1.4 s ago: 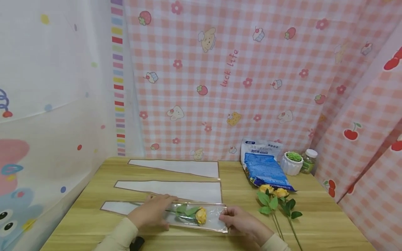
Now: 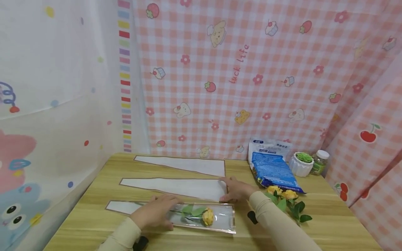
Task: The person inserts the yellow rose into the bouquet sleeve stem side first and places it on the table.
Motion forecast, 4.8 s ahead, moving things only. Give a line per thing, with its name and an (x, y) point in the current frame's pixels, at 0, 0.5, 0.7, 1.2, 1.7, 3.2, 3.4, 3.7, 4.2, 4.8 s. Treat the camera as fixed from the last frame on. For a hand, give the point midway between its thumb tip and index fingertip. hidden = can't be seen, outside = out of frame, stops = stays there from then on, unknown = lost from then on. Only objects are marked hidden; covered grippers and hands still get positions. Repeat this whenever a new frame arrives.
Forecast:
clear bouquet sleeve: (178, 187) (176, 190) (177, 190) (182, 189) (185, 183) (191, 186) (194, 184) (192, 181) (195, 176) (190, 179)
left hand: (179, 212) (179, 212) (180, 212) (180, 212) (180, 212) (185, 202) (186, 198) (190, 183) (191, 172) (183, 175)
right hand: (217, 187) (219, 189) (221, 186) (225, 176) (222, 175) (228, 181) (226, 181) (218, 176) (218, 170) (218, 177)

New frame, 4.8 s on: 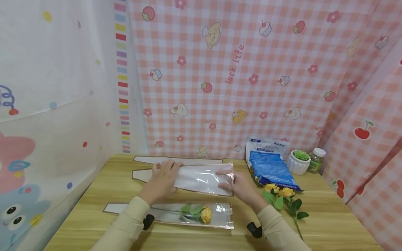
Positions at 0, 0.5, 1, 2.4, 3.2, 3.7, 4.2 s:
clear bouquet sleeve: (187, 178) (183, 174) (178, 175) (180, 183) stops
left hand: (181, 175) (168, 172) (157, 170) (200, 178) (199, 180) (195, 179) (193, 179)
right hand: (215, 176) (217, 176) (215, 178) (212, 180) (239, 179) (288, 196) (292, 215)

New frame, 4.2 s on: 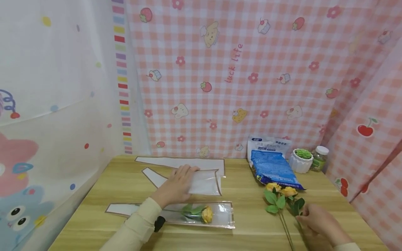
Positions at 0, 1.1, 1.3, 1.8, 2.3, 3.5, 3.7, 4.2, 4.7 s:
yellow rose: (296, 208) (304, 201) (305, 192) (306, 175) (305, 174) (300, 155) (295, 152) (281, 148) (260, 155)
right hand: (295, 214) (303, 208) (302, 199) (302, 175) (299, 173) (288, 152) (284, 148) (270, 145) (252, 151)

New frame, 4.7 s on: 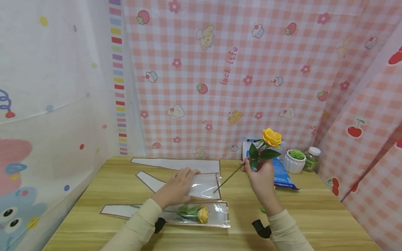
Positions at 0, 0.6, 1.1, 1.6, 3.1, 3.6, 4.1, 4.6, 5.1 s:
yellow rose: (254, 155) (246, 158) (242, 160) (237, 163) (226, 169) (230, 168) (233, 170) (231, 172) (227, 175)
right hand: (247, 151) (237, 156) (233, 158) (228, 161) (241, 153) (247, 154) (250, 158) (249, 162) (245, 164)

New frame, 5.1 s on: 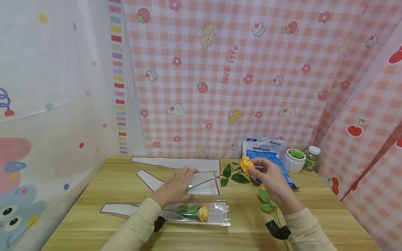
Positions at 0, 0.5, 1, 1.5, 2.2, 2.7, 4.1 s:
yellow rose: (227, 174) (223, 176) (221, 177) (219, 179) (216, 180) (213, 182) (210, 182)
right hand: (245, 163) (241, 165) (238, 167) (235, 169) (231, 170) (229, 171) (225, 175)

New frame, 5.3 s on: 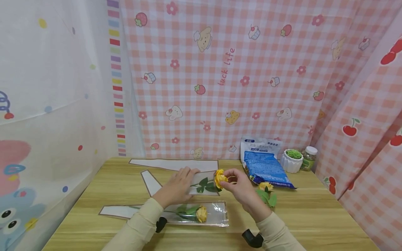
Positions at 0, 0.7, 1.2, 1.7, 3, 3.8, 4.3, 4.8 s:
clear bouquet sleeve: (179, 184) (178, 184) (178, 183) (175, 177) (175, 180) (172, 181) (168, 182) (167, 183)
yellow rose: (205, 185) (203, 184) (201, 185) (203, 182) (199, 184) (196, 183) (193, 183) (191, 183)
left hand: (196, 181) (195, 179) (194, 179) (193, 172) (191, 175) stops
right hand: (220, 177) (219, 177) (217, 178) (220, 176) (215, 182) (216, 174) (214, 174) (208, 181)

